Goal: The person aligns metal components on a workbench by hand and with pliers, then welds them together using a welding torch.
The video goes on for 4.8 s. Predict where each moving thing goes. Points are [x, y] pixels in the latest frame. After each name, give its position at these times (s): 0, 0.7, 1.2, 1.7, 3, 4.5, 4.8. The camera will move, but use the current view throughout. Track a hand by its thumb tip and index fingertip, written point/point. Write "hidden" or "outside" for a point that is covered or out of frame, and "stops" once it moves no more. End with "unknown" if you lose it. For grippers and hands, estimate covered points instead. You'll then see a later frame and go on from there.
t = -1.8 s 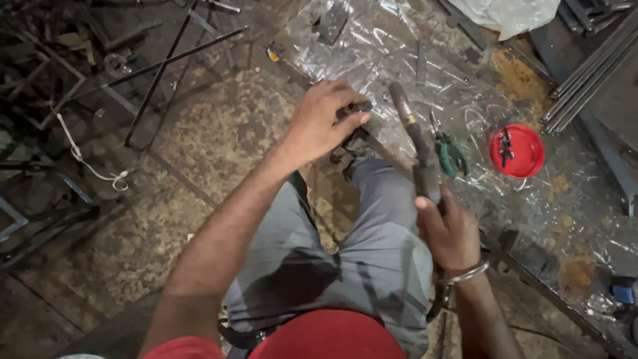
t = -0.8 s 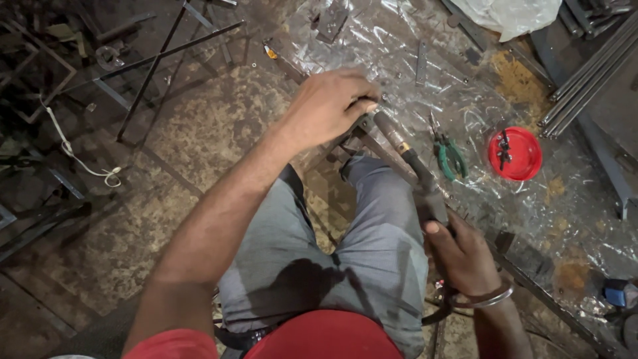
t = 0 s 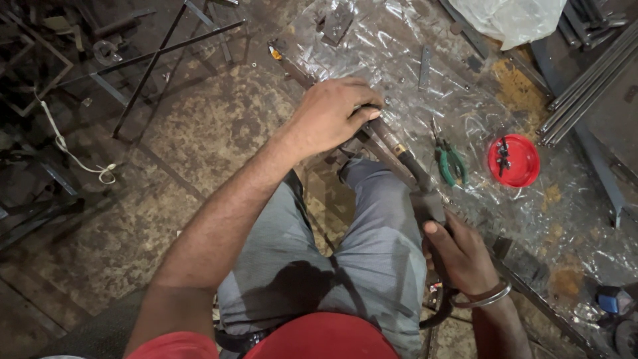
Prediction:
black welding torch: [425, 187] [426, 187] [442, 191] [426, 197] [587, 197] [541, 204] [541, 204]
left hand: [378, 115]/[377, 106] [375, 112]/[378, 109] [375, 113]/[378, 104] [377, 116]/[378, 106] [378, 118]/[372, 106] [357, 134]/[353, 120] [354, 134]/[351, 119]
right hand: [431, 222]/[426, 230] [430, 224]/[422, 211] [459, 213]/[429, 216] [428, 223]/[414, 221] [554, 211]/[585, 208] [374, 106]/[369, 100] [360, 104]/[381, 103]

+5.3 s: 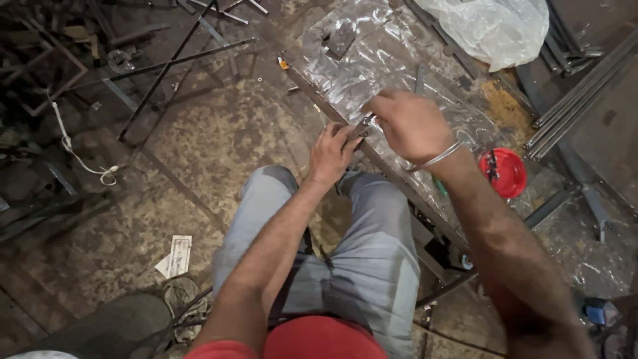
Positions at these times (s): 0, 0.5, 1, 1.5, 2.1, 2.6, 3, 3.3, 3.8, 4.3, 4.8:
black welding torch: [549, 206] [549, 206] [549, 206] [549, 206] [549, 206] [549, 206] [549, 206] [549, 206] [549, 206] [552, 205] [575, 207]
small black bolt: [370, 116] [370, 116] [369, 119] [371, 120] [372, 122] [372, 122] [379, 118] [396, 129] [414, 142] stops
left hand: [358, 139]/[353, 126] [358, 139]/[354, 127] [358, 139]/[354, 126] [360, 142]/[355, 127] [359, 142]/[355, 129] [360, 143]/[356, 131] [359, 144]/[356, 130] [359, 144]/[355, 130] [357, 145]/[354, 131] [359, 145]/[355, 128] [356, 153]/[342, 136]
right hand: [378, 118]/[369, 106] [377, 116]/[374, 111] [369, 116]/[377, 110] [369, 122]/[376, 105] [374, 121]/[378, 106] [384, 122]/[378, 120] [402, 115]/[387, 114] [425, 123]/[428, 118] [423, 154]/[432, 143] [531, 217]/[551, 218] [569, 229]/[561, 229]

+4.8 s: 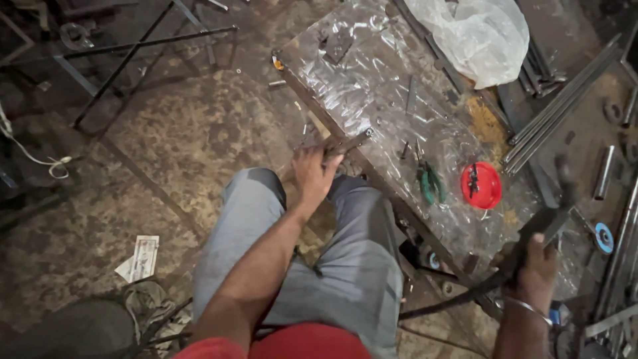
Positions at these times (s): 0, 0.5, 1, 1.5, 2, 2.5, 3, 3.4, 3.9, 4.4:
black welding torch: [547, 219] [472, 183] [444, 180] [447, 182] [446, 181] [444, 181] [438, 177] [453, 176] [483, 180] [532, 215]
left hand: [341, 158]/[326, 140] [340, 154]/[333, 152] [343, 157]/[337, 156] [345, 157]/[339, 151] [346, 157]/[338, 154] [343, 158]/[337, 151] [341, 160]/[338, 151] [341, 158]/[335, 147] [340, 157]/[337, 151] [329, 161]/[322, 148]
right hand: [538, 237]/[530, 236] [490, 216]/[477, 236] [465, 209]/[468, 238] [471, 212]/[471, 241] [468, 208]/[467, 233] [465, 208]/[466, 234] [463, 207]/[458, 232] [474, 204]/[465, 223] [498, 211]/[486, 229] [515, 214]/[512, 222]

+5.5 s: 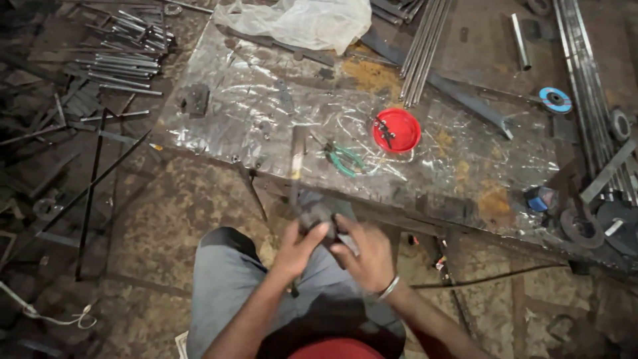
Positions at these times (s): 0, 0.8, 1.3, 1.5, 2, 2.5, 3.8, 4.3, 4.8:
black welding torch: [307, 199] [354, 212] [382, 235] [382, 235] [382, 232] [385, 232] [382, 232] [385, 228] [388, 227]
green-handled pliers: [338, 155] [391, 173] [482, 211] [481, 209] [477, 202] [474, 207] [473, 209] [467, 204] [483, 219]
left hand: [325, 225]/[329, 218] [337, 220]/[367, 242] [367, 227]/[386, 250] [368, 231]/[384, 256] [370, 231]/[384, 258] [377, 234]/[383, 255] [370, 229]/[386, 253] [379, 230]/[386, 255] [380, 227]/[398, 250]
right hand: [336, 245]/[343, 218] [386, 181]/[392, 175] [501, 235]/[501, 219] [507, 231]/[508, 216] [504, 221]/[503, 210] [499, 228]/[511, 223] [494, 231]/[498, 229] [487, 217]/[492, 211] [471, 228]/[477, 234]

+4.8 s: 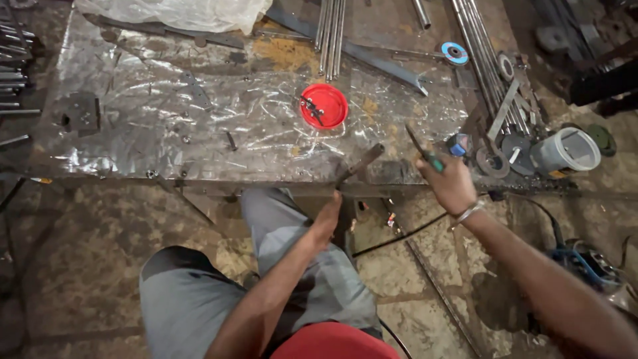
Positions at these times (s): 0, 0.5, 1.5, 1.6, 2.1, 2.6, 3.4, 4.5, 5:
black welding torch: [343, 189] [345, 201] [344, 190] [346, 189] [352, 204] [343, 201] [353, 199] [348, 201] [345, 199]
green-handled pliers: [427, 156] [427, 170] [415, 153] [416, 152] [396, 183] [421, 170] [409, 161] [431, 176] [407, 169]
right hand: [418, 167]/[426, 171] [455, 183]/[447, 168] [425, 165]/[431, 154] [424, 164]/[431, 152] [391, 192]/[392, 198] [449, 168]/[449, 159] [442, 147]/[435, 137] [437, 194]/[440, 179] [438, 177]/[434, 162]

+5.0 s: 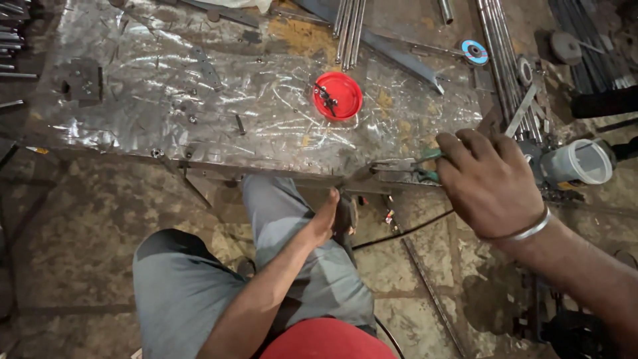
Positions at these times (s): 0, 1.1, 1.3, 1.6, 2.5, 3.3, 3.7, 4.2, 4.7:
black welding torch: [343, 193] [343, 181] [340, 179] [343, 183] [345, 192] [353, 187] [355, 186] [360, 194] [343, 198]
green-handled pliers: [417, 167] [418, 141] [418, 142] [419, 127] [415, 155] [421, 143] [415, 148] [439, 165] [428, 172]
left hand: [332, 187]/[356, 208] [333, 182]/[354, 203] [332, 179]/[357, 204] [330, 182]/[359, 197] [335, 189]/[360, 204] [341, 188]/[357, 209] [344, 188]/[358, 210] [349, 196]/[352, 219] [330, 190]/[357, 204]
right hand: [449, 177]/[446, 161] [421, 152]/[429, 140] [427, 151]/[434, 145] [410, 138]/[414, 152] [432, 161]/[461, 145] [452, 141]/[457, 131] [441, 139]/[443, 123] [479, 167]/[470, 158] [430, 198]/[420, 176]

